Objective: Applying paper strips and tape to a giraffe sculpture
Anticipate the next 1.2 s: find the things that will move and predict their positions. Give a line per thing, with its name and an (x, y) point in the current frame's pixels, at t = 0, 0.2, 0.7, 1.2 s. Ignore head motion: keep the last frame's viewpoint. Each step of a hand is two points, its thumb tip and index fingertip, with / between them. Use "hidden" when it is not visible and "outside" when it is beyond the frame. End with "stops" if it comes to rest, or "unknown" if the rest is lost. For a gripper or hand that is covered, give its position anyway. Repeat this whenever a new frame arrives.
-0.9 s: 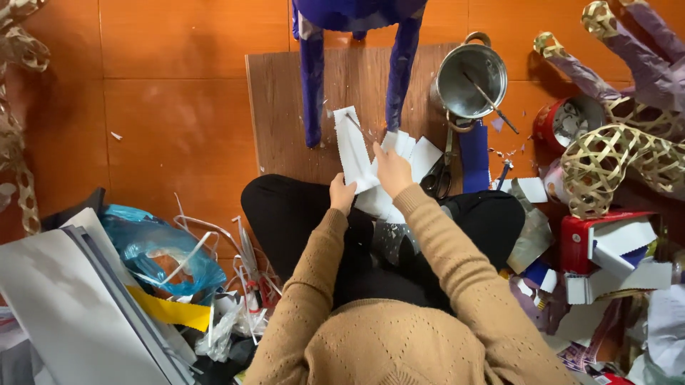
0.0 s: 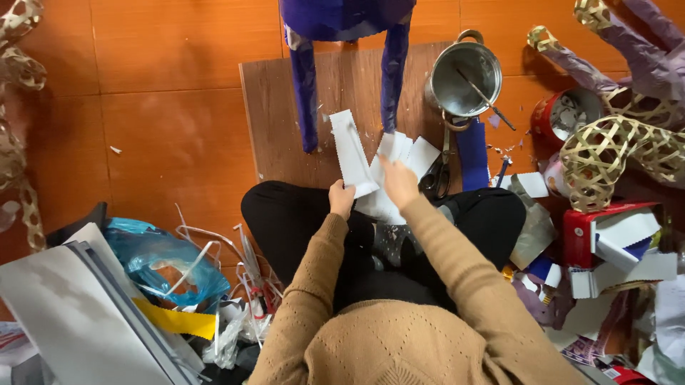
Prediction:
thin glue brush stick: (368, 148) (367, 113) (370, 142) (376, 188)
left hand: (355, 185)/(341, 180) (354, 184)/(348, 181) (353, 177)/(344, 168) (338, 139)/(340, 129)
right hand: (389, 169)/(381, 157) (388, 152)/(380, 135) (391, 176)/(383, 162) (408, 223)/(398, 209)

